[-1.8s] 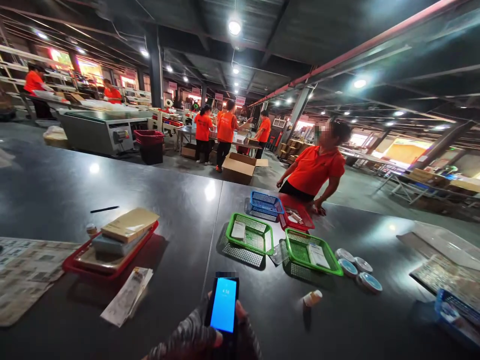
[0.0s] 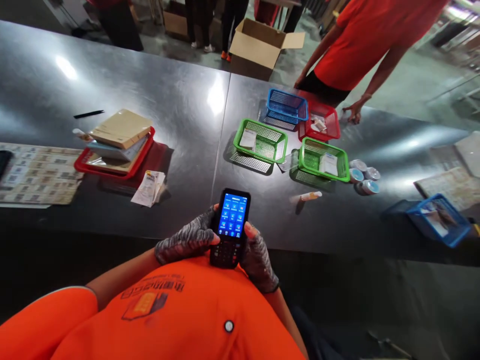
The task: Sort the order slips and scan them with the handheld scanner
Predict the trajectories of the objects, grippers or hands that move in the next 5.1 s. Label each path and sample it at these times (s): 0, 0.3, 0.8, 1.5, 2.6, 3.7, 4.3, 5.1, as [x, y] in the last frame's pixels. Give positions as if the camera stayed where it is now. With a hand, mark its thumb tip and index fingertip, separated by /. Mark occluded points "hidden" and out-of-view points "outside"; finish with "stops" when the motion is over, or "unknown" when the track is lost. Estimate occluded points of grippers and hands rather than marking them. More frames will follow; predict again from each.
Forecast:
black handheld scanner: [230, 228] [231, 229] [230, 232] [230, 234] [264, 247] [265, 256] [260, 252] [258, 249]
banded bundle of order slips: hidden hidden hidden hidden [233, 213] [227, 211] [215, 208] [198, 207]
right hand: [244, 220]/[223, 212] [245, 221]/[225, 212] [244, 224]/[225, 214] [237, 231]/[228, 213] [273, 240]/[259, 240] [274, 249]/[263, 251] [268, 245]/[258, 246] [265, 244]/[259, 248]

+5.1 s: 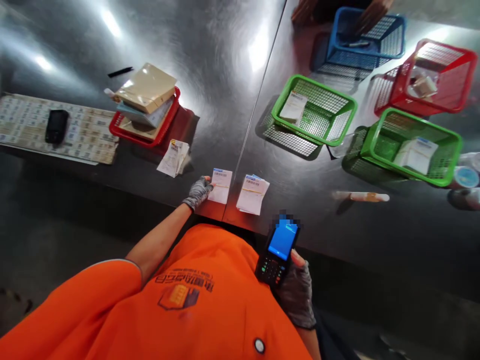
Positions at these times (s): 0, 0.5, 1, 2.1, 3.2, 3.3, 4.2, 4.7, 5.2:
banded bundle of order slips: [251, 195] [251, 194] hidden [219, 184] hidden hidden hidden hidden hidden
banded bundle of order slips: hidden hidden [254, 196] [255, 195] [225, 185] [223, 188] hidden hidden hidden
banded bundle of order slips: hidden hidden hidden hidden [255, 196] [255, 196] [222, 190] [209, 193] [209, 193]
banded bundle of order slips: hidden hidden hidden hidden hidden hidden [254, 197] [253, 194] [235, 188]
left hand: [214, 183]/[212, 181] [244, 198]/[241, 190] unknown

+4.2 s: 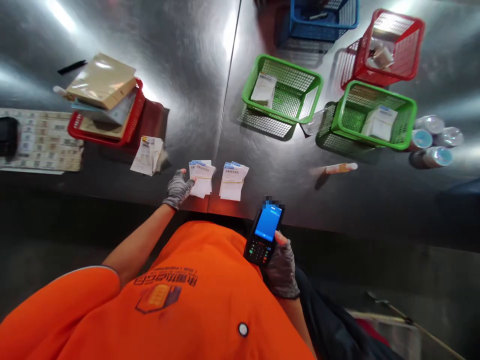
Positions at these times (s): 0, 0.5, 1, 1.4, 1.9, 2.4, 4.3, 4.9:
black handheld scanner: [265, 232] [262, 232] [263, 230] [260, 229] [261, 234] [260, 234] [217, 236] [200, 236]
banded bundle of order slips: [201, 180] [190, 185] [190, 185] [190, 185] [190, 185] [190, 185] hidden hidden
banded bundle of order slips: [232, 182] [233, 180] [214, 176] [201, 175] [201, 175] [201, 175] hidden hidden
banded bundle of order slips: hidden hidden [233, 182] [233, 182] [231, 181] [233, 180] [210, 172] [183, 179]
left hand: [195, 178]/[191, 172] [226, 185]/[223, 178] [203, 179]/[203, 180] [222, 190]/[216, 181] [219, 186]/[220, 184] [235, 190]/[224, 178] [212, 177]/[209, 166] [185, 182]/[182, 170]
right hand: [274, 228]/[267, 229] [272, 228]/[262, 228] [272, 227]/[265, 228] [269, 226]/[262, 225] [271, 230]/[265, 232] [269, 231]/[262, 231] [219, 245]/[214, 233] [193, 257]/[196, 216]

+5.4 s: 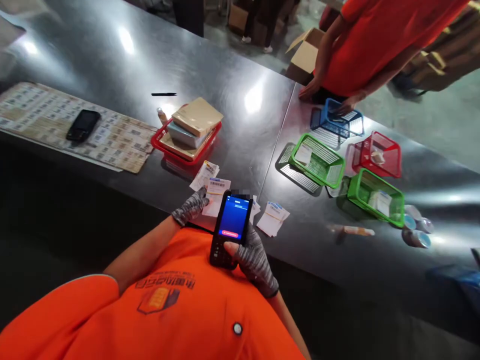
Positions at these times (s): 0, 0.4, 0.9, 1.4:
black handheld scanner: [231, 229] [226, 225] [245, 230] [246, 230]
banded bundle of order slips: [215, 196] [219, 199] [224, 204] [224, 204]
right hand: [226, 243]/[229, 218] [220, 233]/[227, 211] [242, 241]/[241, 216] [244, 243]/[243, 215]

